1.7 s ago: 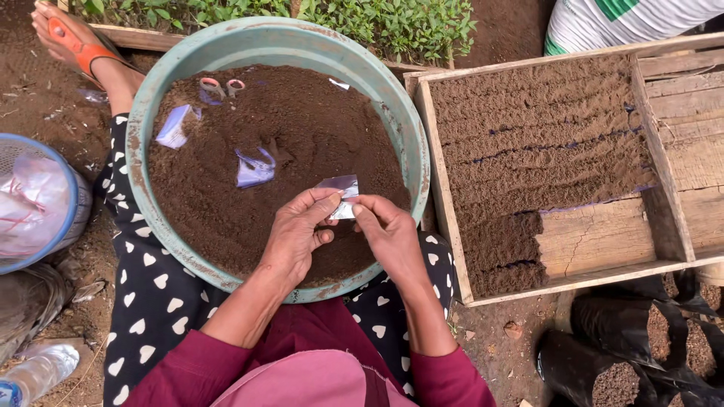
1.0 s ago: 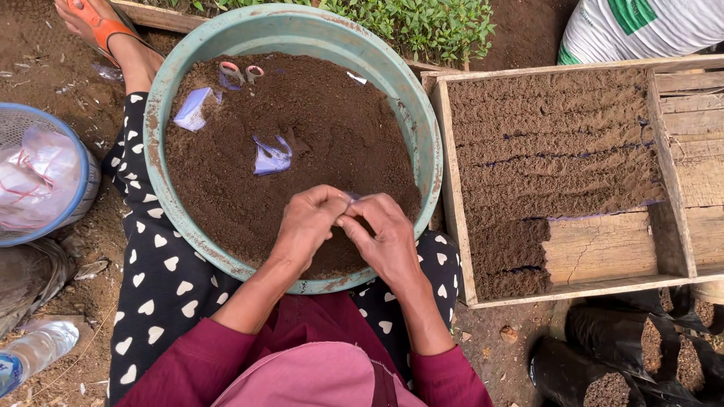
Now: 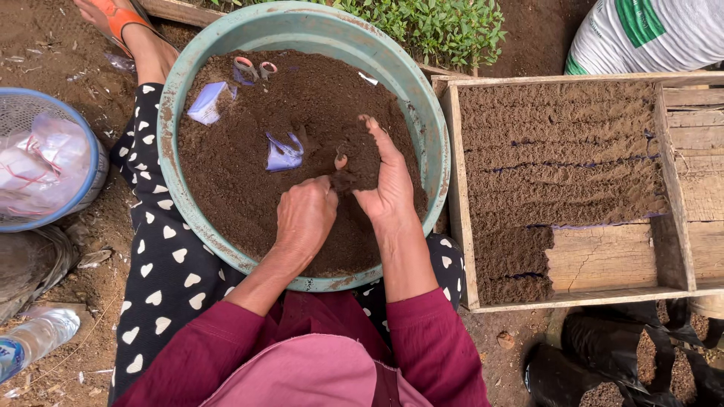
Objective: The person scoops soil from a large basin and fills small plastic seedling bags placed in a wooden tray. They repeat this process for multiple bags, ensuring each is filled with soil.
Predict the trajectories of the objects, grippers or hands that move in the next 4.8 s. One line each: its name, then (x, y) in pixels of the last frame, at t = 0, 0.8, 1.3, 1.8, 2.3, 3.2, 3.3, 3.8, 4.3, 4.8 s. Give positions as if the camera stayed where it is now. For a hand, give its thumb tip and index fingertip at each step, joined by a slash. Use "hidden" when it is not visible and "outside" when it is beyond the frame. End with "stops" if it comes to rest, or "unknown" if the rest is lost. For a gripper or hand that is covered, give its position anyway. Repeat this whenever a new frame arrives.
small clear plastic seedling bag: (338, 184) (334, 199) (336, 188) (329, 183) (317, 181) (329, 184) (337, 186) (551, 240) (553, 242) (536, 239)
left hand: (329, 192)/(329, 194) (319, 199)/(317, 188) (305, 183)/(313, 169) (313, 184)/(316, 165) (303, 177)/(306, 163) (320, 188)/(324, 174) (321, 190)/(326, 176) (277, 166)/(263, 155) (273, 164)/(265, 151) (277, 163)/(274, 157)
right hand: (367, 120)/(359, 118) (335, 161)/(321, 159) (350, 182)/(348, 174) (358, 170)/(345, 151) (341, 185)/(335, 172) (316, 186)/(327, 167) (328, 182)/(332, 173) (560, 241)/(566, 231) (561, 251)/(558, 241) (543, 253)/(542, 255)

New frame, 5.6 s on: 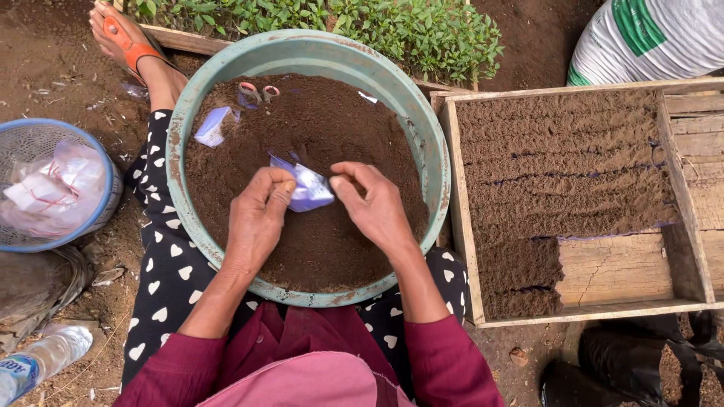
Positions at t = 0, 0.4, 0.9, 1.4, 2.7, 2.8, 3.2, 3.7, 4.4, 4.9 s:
small clear plastic seedling bag: hidden hidden (306, 215) (319, 215) (325, 198) (323, 199) (328, 206) (336, 198) stops
bunch of flat bluish plastic bags: (309, 190) (305, 216) (292, 225) hidden (268, 220) stops
left hand: (288, 182)/(292, 183) (302, 198)/(300, 199) (298, 205)/(281, 200) (314, 214)/(320, 217) (320, 205)/(322, 207) (319, 207)/(320, 203) (317, 207)/(320, 197) (307, 185)/(319, 175) (317, 190)/(321, 174) (320, 191)/(322, 177)
right hand: (335, 180)/(333, 167) (335, 200)/(325, 204) (326, 215)/(326, 216) (313, 232)/(323, 231) (368, 127)/(352, 137) (358, 132)/(347, 147) (339, 184)/(327, 180) (347, 193)/(343, 191) (360, 184)/(356, 164) (362, 195)/(356, 179)

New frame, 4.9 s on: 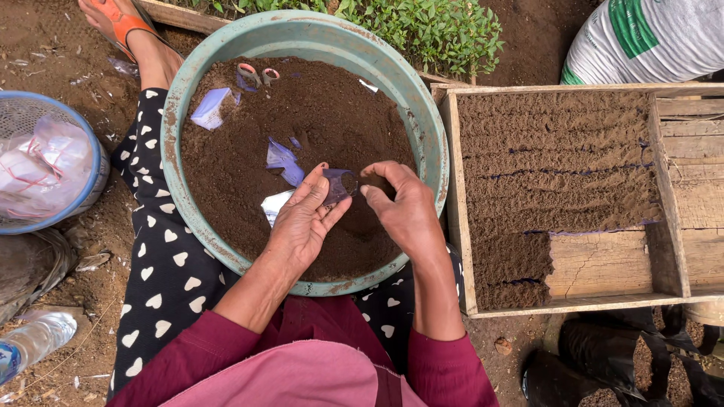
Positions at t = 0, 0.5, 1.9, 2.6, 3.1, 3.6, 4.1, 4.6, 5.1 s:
small clear plastic seedling bag: (338, 187) (339, 191) (408, 215) (548, 286) hidden hidden hidden hidden hidden
small clear plastic seedling bag: hidden hidden hidden (289, 216) (320, 201) (336, 201) (338, 207) (333, 202) (334, 191)
left hand: (324, 181)/(325, 167) (326, 184)/(325, 170) (308, 215)/(311, 197) (280, 198)/(281, 192) (308, 194)/(314, 191) (326, 203)/(324, 184) (330, 204)/(338, 204) (324, 200)/(327, 199) (328, 184)/(334, 190)
right hand: (368, 187)/(362, 170) (375, 195)/(359, 167) (407, 210)/(411, 197) (551, 297)/(548, 285) (489, 233)/(490, 224) (352, 210)/(353, 217) (347, 204)/(347, 204) (336, 174)/(355, 175) (374, 156)/(360, 157)

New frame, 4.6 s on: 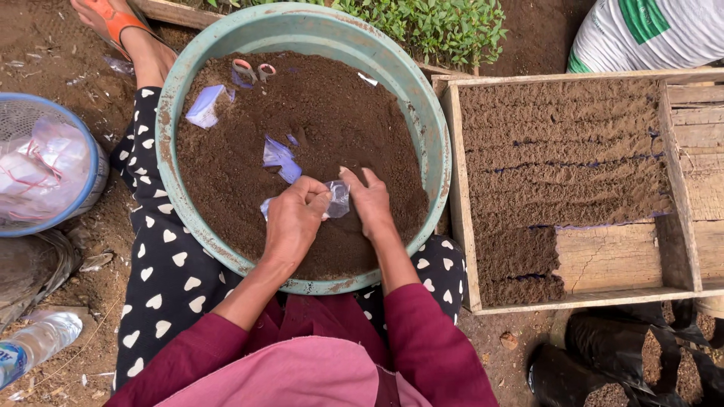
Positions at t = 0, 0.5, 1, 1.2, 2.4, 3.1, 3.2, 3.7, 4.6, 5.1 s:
small clear plastic seedling bag: (336, 199) (337, 187) (339, 180) (335, 182) (338, 175) (340, 184) (340, 181) (335, 182) stops
left hand: (326, 196)/(330, 196) (330, 181)/(337, 187) (332, 182)/(340, 180) (326, 182)/(332, 187) (311, 172)/(316, 152) (329, 181)/(333, 164) (322, 176)/(328, 161) (318, 175)/(322, 164) (320, 172)/(320, 162) (322, 178)/(325, 170)
right hand: (339, 170)/(358, 170) (376, 151)/(363, 152) (382, 123)/(374, 114) (380, 100)/(370, 99) (357, 174)/(349, 173) (351, 174)/(349, 156) (366, 168)/(360, 149) (359, 188)/(355, 173) (340, 210)/(339, 195) (358, 176)/(348, 162)

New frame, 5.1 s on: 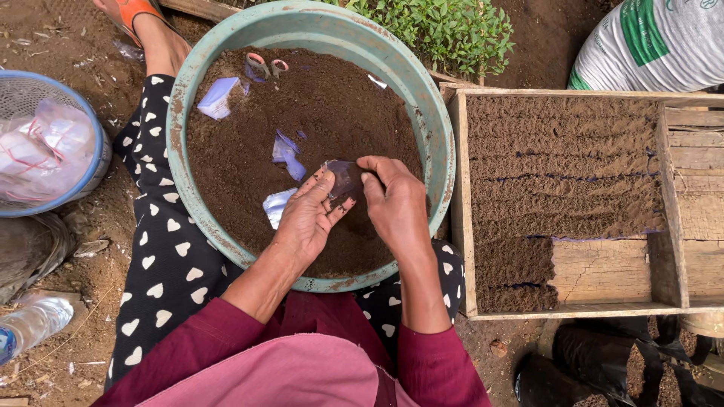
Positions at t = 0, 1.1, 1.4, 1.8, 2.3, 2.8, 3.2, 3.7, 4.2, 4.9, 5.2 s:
small clear plastic seedling bag: (342, 181) (571, 252) (557, 246) (554, 242) hidden hidden hidden hidden hidden hidden hidden
small clear plastic seedling bag: hidden hidden hidden hidden hidden hidden hidden hidden (326, 196) (311, 185) (323, 179)
bunch of flat bluish plastic bags: (278, 207) (278, 207) (278, 207) (278, 207) (281, 207) (283, 201) (306, 212) (326, 206) (311, 207) (304, 212) (304, 212)
left hand: (329, 175)/(332, 168) (281, 197)/(272, 168) (285, 209)/(274, 173) (279, 210)/(269, 173) (279, 200)/(272, 190) (275, 194)/(273, 185) (301, 191)/(299, 191) (324, 183)/(313, 192) (306, 185)/(297, 171) (304, 182)/(313, 178) (309, 179)/(314, 179)
right hand: (368, 175)/(359, 161) (570, 258)/(579, 251) (554, 254)/(556, 242) (553, 255)/(557, 239) (380, 222)/(393, 200) (381, 205)/(394, 196) (385, 210)/(393, 200) (383, 204)/(373, 197) (343, 197)/(344, 205) (305, 199)/(312, 194) (339, 81)/(337, 84)

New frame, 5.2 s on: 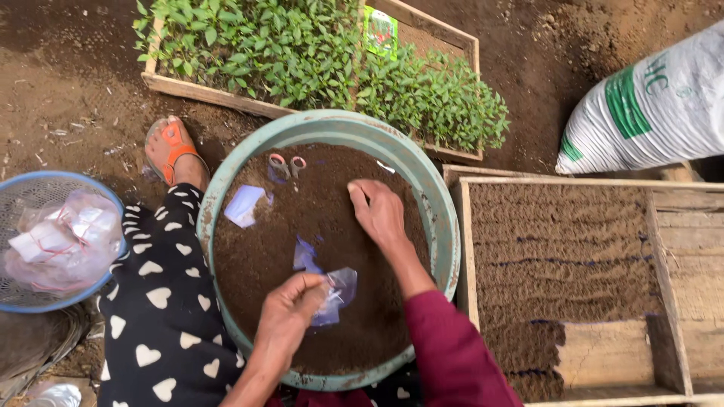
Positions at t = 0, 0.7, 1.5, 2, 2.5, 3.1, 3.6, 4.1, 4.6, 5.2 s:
small clear plastic seedling bag: (339, 286) (340, 287) (348, 293) (307, 266) (314, 302) (278, 286) (309, 297) (375, 311) (374, 297) (365, 308)
left hand: (326, 287)/(331, 286) (327, 288)/(332, 290) (337, 291)/(343, 292) (292, 270)/(301, 268) (292, 291)/(298, 289) (264, 286)/(271, 284) (292, 293)/(299, 296) (374, 310)/(371, 306) (366, 304)/(366, 306) (358, 310)/(357, 306)
right hand: (354, 188)/(351, 186) (320, 173)/(325, 172) (325, 189)/(335, 184) (361, 250)/(356, 246) (360, 286)/(360, 269) (292, 303)/(285, 291) (432, 291)/(430, 280) (387, 275)/(392, 271) (416, 253)/(406, 240) (397, 271)/(392, 275)

